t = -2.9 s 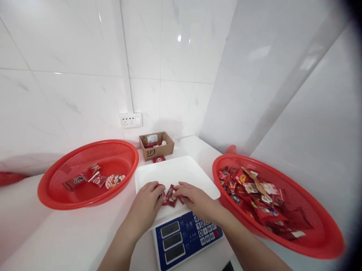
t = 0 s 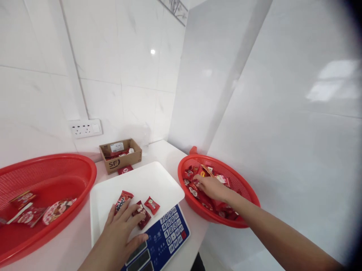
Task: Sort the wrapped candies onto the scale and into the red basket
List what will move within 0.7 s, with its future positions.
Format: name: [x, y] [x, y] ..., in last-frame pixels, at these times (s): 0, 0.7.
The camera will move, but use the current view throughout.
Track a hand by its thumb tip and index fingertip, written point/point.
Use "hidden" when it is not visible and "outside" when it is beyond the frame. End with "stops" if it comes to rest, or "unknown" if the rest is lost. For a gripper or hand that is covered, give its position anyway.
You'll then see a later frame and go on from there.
left hand: [144, 232]/[147, 215] [135, 227]/[137, 206]

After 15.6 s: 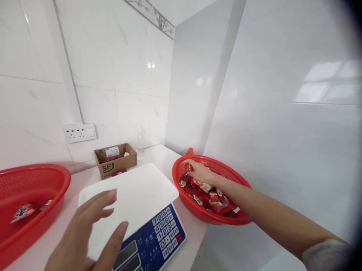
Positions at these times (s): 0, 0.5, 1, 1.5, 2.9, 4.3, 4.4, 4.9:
bright red pillow-wrapped candy: [188, 168] [139, 196] [127, 194] stops
right hand: [189, 173]/[182, 166] [161, 176]/[157, 160] [194, 186]/[191, 182] [190, 178]/[188, 170] [187, 174]/[187, 172] [149, 191]/[144, 183] [151, 196]/[143, 191] [141, 190]/[136, 178]

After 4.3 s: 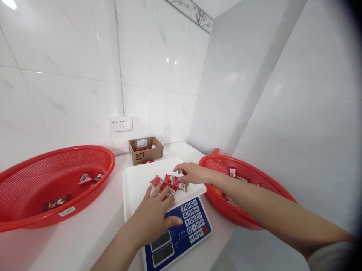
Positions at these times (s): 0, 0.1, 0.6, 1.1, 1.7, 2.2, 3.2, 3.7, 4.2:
red COCO candy: [169, 190] [168, 190] [170, 188] [169, 195] [168, 191] [165, 190] [160, 196] [151, 202] [150, 202]
red COCO candy: hidden hidden hidden hidden hidden hidden [171, 193] [166, 201] [169, 202]
left hand: [184, 220]/[178, 202] [181, 216]/[174, 206] [168, 210]/[167, 201] [173, 214]/[171, 192] [175, 216]/[175, 196] [172, 215]/[171, 196] [162, 209]/[163, 191] [149, 202]/[154, 197] [151, 202]/[157, 195]
right hand: [179, 180]/[173, 173] [180, 185]/[173, 180] [173, 178]/[167, 167] [193, 171]/[188, 165] [223, 186]/[222, 184] [217, 173]/[218, 171] [169, 200]/[162, 184] [164, 198]/[156, 189] [158, 180]/[152, 176]

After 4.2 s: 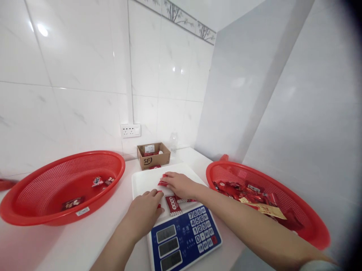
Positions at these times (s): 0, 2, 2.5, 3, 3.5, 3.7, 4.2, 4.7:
red COCO candy: [159, 206] hidden [167, 201] stops
red COCO candy: [174, 205] [174, 205] [180, 206] [180, 206] [179, 202] stops
right hand: [166, 185]/[160, 181] [174, 182]/[166, 180] [178, 188]/[167, 186] [186, 200]/[174, 195] [188, 211]/[176, 204] [189, 200]/[179, 195] [195, 190]/[188, 184] [226, 231]/[220, 225]

